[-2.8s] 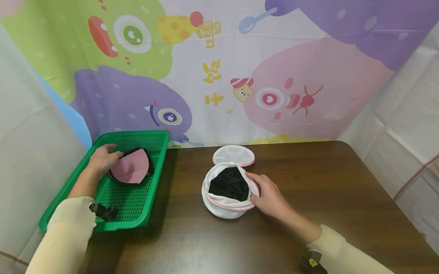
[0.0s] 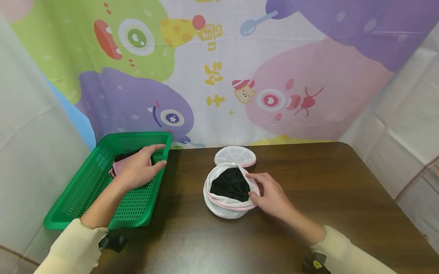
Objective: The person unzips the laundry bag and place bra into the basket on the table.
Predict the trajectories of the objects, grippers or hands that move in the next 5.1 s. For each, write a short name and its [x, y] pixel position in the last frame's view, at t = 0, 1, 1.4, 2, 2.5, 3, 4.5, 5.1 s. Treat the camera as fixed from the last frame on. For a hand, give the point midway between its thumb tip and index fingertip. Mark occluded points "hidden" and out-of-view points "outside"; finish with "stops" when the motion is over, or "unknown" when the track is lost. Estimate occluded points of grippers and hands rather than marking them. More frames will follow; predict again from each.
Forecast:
left hand: [167, 152] [190, 161] [198, 164] [208, 169] [213, 173] [214, 178] [212, 187] [207, 184]

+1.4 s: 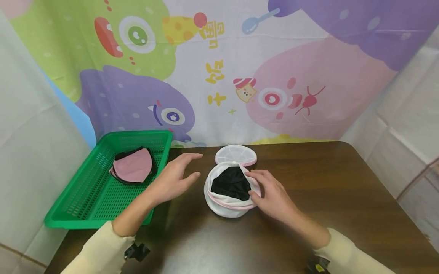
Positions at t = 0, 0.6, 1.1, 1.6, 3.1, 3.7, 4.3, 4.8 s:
left hand: [199, 162] [209, 168] [214, 172] [215, 176] [213, 186] [208, 183] [209, 181] [213, 181]

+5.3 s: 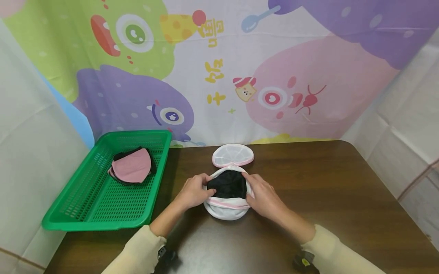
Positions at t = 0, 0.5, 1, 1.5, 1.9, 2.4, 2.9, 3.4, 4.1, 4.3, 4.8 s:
left hand: [212, 185] [215, 182] [214, 185] [210, 184] [215, 183] [219, 181] [221, 181] [220, 183] [214, 180] [217, 181] [222, 182]

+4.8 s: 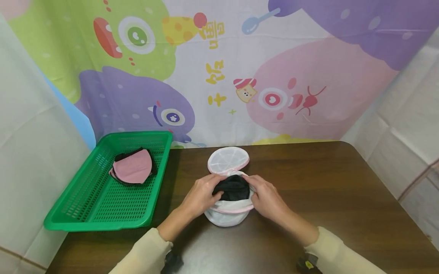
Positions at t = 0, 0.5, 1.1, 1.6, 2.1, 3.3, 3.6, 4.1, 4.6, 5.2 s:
black folded bra: [232, 188] [233, 189] [228, 186] [225, 184] [224, 182] [221, 178] [220, 177] [218, 175] stops
left hand: [223, 183] [223, 183] [217, 179] [214, 177] [212, 174] [209, 168] [208, 166] [206, 163] stops

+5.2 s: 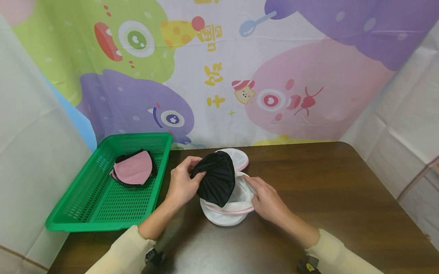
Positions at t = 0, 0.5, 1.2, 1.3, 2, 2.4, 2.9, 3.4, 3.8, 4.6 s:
black folded bra: [215, 177] [212, 183] [207, 184] [205, 183] [198, 182] [193, 181] [187, 179] [181, 177] [177, 176] [164, 169]
left hand: [203, 165] [201, 169] [195, 171] [194, 170] [188, 168] [184, 167] [179, 166] [171, 165] [166, 164] [155, 160]

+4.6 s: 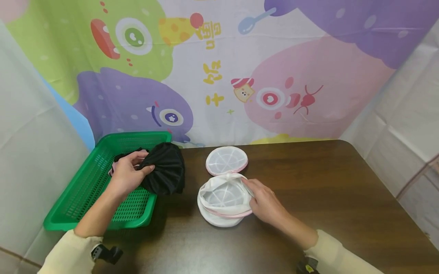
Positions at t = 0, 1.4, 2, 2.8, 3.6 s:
black folded bra: [163, 168] [150, 160] [145, 156] [142, 153] [135, 148]
left hand: [153, 159] [140, 153] [135, 150] [132, 147] [125, 144]

